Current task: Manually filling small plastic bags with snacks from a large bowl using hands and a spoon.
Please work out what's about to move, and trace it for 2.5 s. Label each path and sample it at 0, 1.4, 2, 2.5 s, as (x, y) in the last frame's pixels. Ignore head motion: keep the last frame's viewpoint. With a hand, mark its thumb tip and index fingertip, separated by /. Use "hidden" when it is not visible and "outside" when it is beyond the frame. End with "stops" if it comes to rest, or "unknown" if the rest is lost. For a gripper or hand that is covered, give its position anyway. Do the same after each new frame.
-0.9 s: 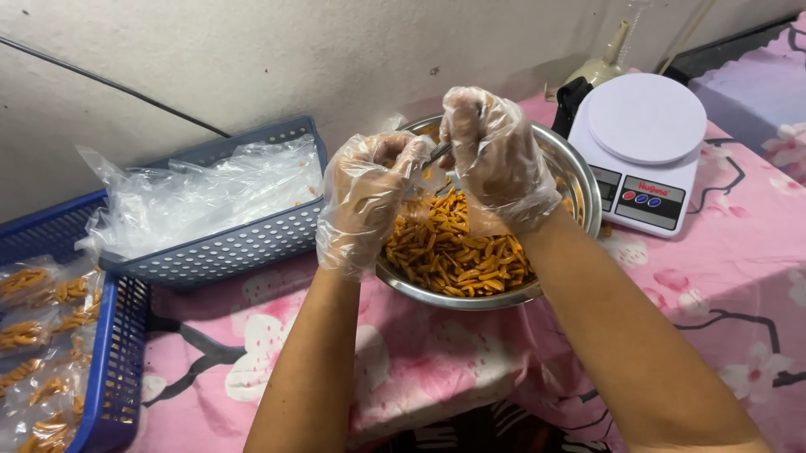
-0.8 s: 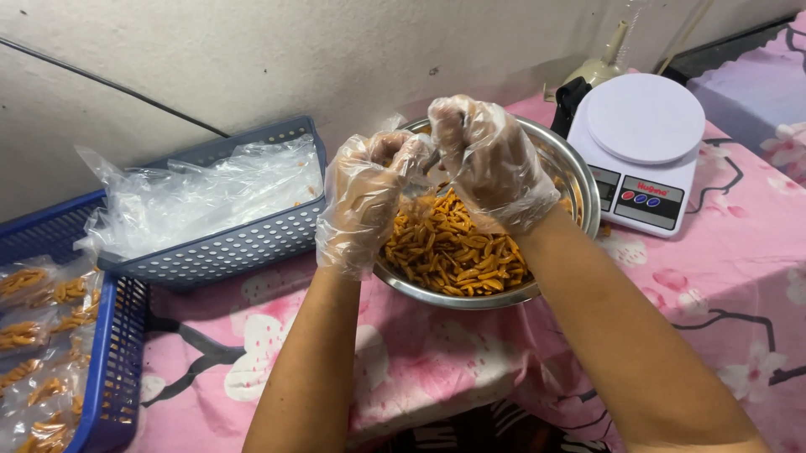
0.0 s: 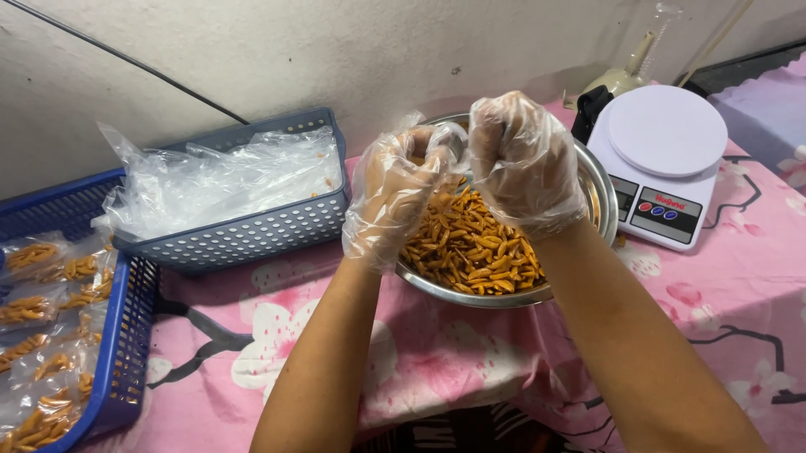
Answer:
small clear plastic bag: (448, 164) (448, 138) (437, 141) (439, 138)
metal spoon: hidden (489, 118) (459, 119) (458, 111)
left hand: (447, 151)/(449, 149) (436, 145)/(444, 143) (426, 139)/(438, 140) (423, 135)/(437, 135)
right hand: (488, 108)/(495, 148) (549, 58)/(521, 94) (451, 82)/(455, 115) (463, 52)/(461, 100)

